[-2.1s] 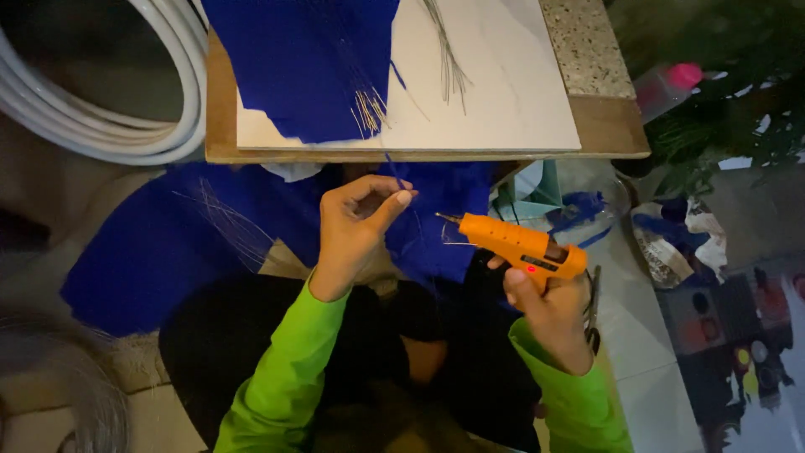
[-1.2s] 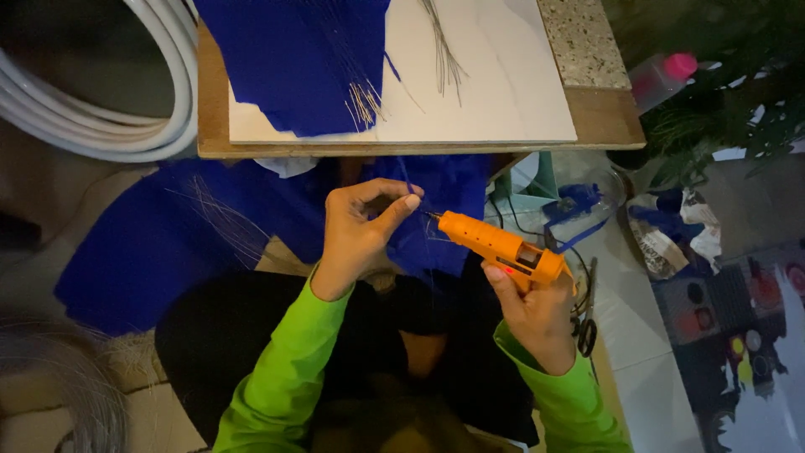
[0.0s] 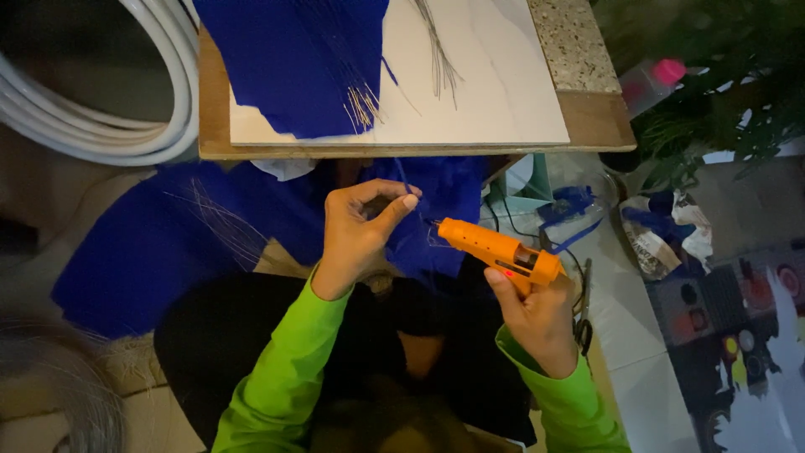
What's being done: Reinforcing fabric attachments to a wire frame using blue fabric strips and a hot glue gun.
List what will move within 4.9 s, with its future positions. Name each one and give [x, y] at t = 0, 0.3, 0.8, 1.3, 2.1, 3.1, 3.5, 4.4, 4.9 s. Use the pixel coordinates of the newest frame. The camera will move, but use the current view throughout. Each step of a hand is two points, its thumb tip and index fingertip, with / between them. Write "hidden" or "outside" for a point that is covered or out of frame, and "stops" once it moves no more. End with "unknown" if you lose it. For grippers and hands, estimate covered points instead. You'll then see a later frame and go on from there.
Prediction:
orange hot glue gun: [502, 253] [501, 253] [520, 250] [719, 126] [626, 65] stops
thin wire with blue-wrapped tip: [414, 203] [412, 200] [414, 201] [415, 204] [412, 210] [417, 215] [422, 216] [433, 224] [438, 229]
narrow blue fabric strip: hidden hidden hidden [504, 296] [501, 292] [445, 282] [452, 284] [445, 283] [445, 292]
left hand: [415, 194]/[415, 192] [417, 194]/[414, 192] [416, 194]/[414, 192] [414, 196]/[411, 200] [415, 197]/[411, 200] [416, 207]/[409, 211] [421, 210]/[415, 210] [429, 216]/[423, 215] [439, 219]/[443, 223]
right hand: [488, 265]/[513, 282] [486, 267]/[512, 279] [510, 262]/[503, 266] [697, 123]/[694, 140] [616, 132]/[627, 123] [432, 218]/[427, 218] [438, 218]/[429, 218] [440, 228]/[436, 224] [440, 233]/[443, 240]

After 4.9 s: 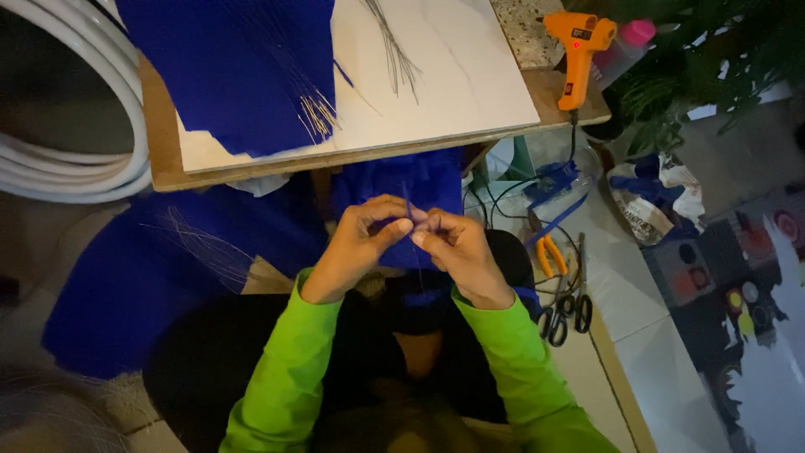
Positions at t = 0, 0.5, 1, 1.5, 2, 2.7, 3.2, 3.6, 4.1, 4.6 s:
thin wire with blue-wrapped tip: [414, 234] [412, 238] [423, 237] [421, 244] [424, 240] [429, 249] [437, 253] [429, 253] stops
narrow blue fabric strip: [428, 297] [442, 305] [438, 300] [458, 301] [442, 303] [464, 302] [463, 301] [458, 300] stops
left hand: [412, 224]/[417, 228] [414, 224]/[407, 230] [432, 222]/[421, 225] [423, 229]/[418, 239] [427, 222]/[416, 226] [428, 233]/[434, 241] [436, 255]/[450, 233] [430, 233]/[436, 225] [431, 235]/[433, 232] [428, 229]/[425, 232]
right hand: [418, 237]/[421, 244] [427, 244]/[421, 240] [431, 240]/[429, 240] [431, 244]/[431, 248] [427, 241]/[429, 239] [427, 249]/[433, 249] [436, 248]/[439, 247] [431, 251]/[429, 253] [428, 251]/[430, 254] [433, 247]/[431, 242]

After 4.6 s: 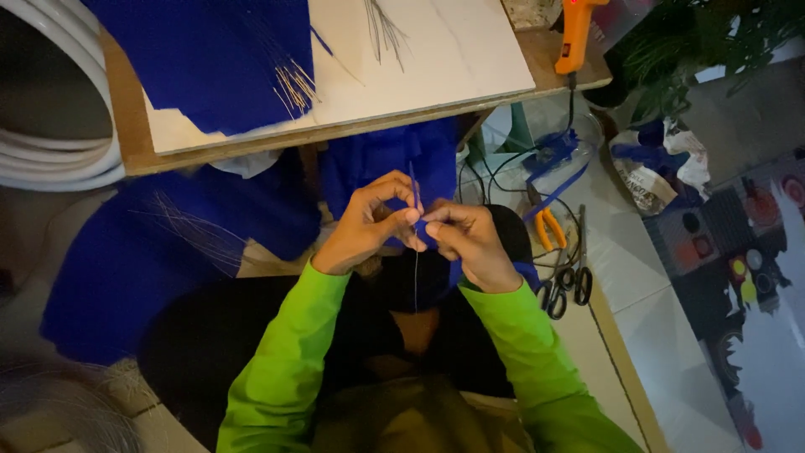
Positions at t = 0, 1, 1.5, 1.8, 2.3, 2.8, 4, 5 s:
narrow blue fabric strip: [454, 274] [457, 285] [454, 284] [450, 288] [456, 287] [456, 280] [451, 279] [437, 271]
left hand: [419, 207]/[416, 210] [427, 219]/[434, 224] [428, 212]/[417, 220] [432, 209]/[420, 215] [427, 220]/[425, 228] [427, 218]/[422, 224] [420, 209]/[417, 216] [405, 200]/[406, 208]
right hand: [425, 226]/[423, 221] [425, 236]/[429, 243] [434, 234]/[433, 233] [428, 232]/[428, 230] [423, 239]/[428, 249] [430, 238]/[428, 235] [430, 234]/[429, 232] [418, 218]/[416, 227]

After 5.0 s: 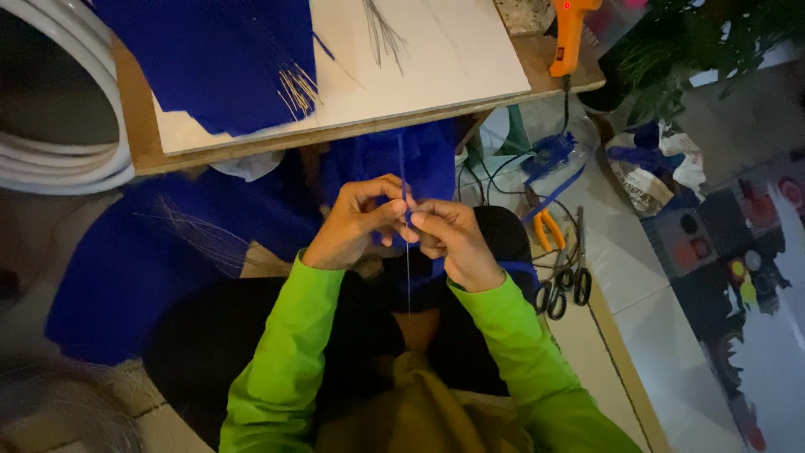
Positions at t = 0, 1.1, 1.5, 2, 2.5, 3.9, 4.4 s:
thin wire with blue-wrapped tip: [407, 224] [412, 221] [412, 221] [408, 219] [511, 147] [548, 225] [402, 232]
narrow blue fabric strip: [436, 269] [439, 271] [437, 274] [422, 267] [472, 224] [500, 241] [448, 277]
left hand: [405, 200]/[406, 208] [410, 206]/[410, 214] [412, 204]/[410, 207] [404, 190]/[404, 191] [461, 294]/[455, 273] [410, 221]/[419, 201] [399, 216]/[402, 220]
right hand: [418, 218]/[416, 227] [410, 222]/[411, 226] [420, 226]/[419, 223] [398, 209]/[402, 212] [555, 48]/[551, 57] [575, 177]/[589, 196] [402, 239]/[408, 240]

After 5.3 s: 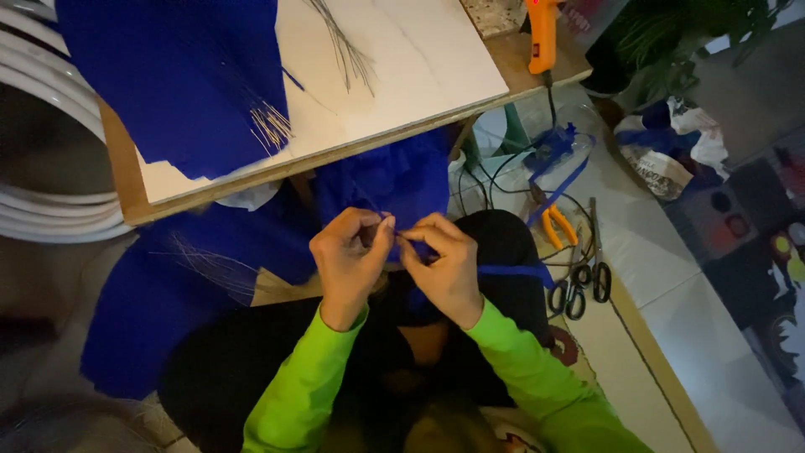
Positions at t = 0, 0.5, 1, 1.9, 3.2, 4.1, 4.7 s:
orange hot glue gun: [542, 18] [542, 18] [542, 18] [542, 18] [542, 18] [409, 248] [391, 257]
thin wire with blue-wrapped tip: [394, 239] [397, 243] [402, 253] [402, 252] [383, 244] [349, 229] [354, 233]
narrow blue fabric strip: [421, 287] [434, 296] [435, 294] [433, 297] [468, 278] [428, 295] [406, 296]
left hand: [393, 217]/[384, 230] [390, 226]/[392, 237] [389, 226]/[395, 235] [395, 236]/[391, 234] [370, 226]/[366, 229] [335, 211]/[335, 216] [342, 217]/[342, 217]
right hand: [400, 239]/[398, 238] [403, 245]/[395, 242] [408, 243]/[406, 240] [402, 255]/[408, 259] [560, 118]/[565, 108] [444, 252]/[460, 274] [431, 259]/[462, 278]

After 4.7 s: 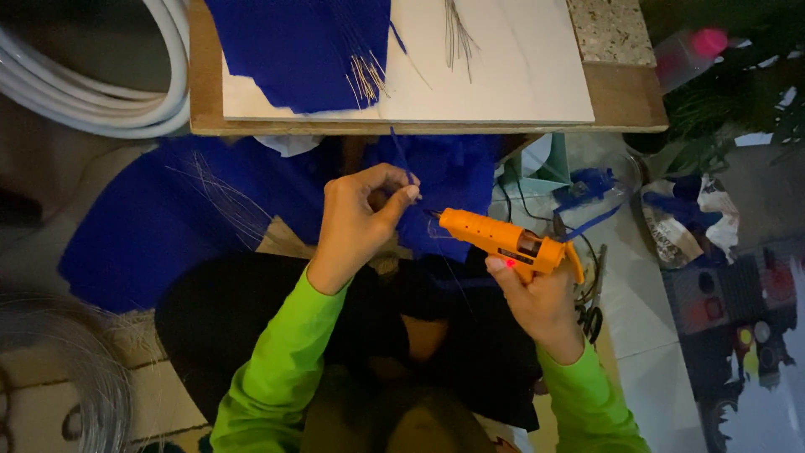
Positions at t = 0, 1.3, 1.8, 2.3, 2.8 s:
orange hot glue gun: [508, 242] [513, 248] [513, 256] [698, 153] [655, 42]
narrow blue fabric strip: [459, 283] [458, 284] [458, 286] [489, 286] [503, 285]
right hand: [489, 254]/[514, 280] [489, 257]/[516, 268] [490, 263]/[518, 282] [698, 180]/[720, 154] [634, 53]/[627, 67]

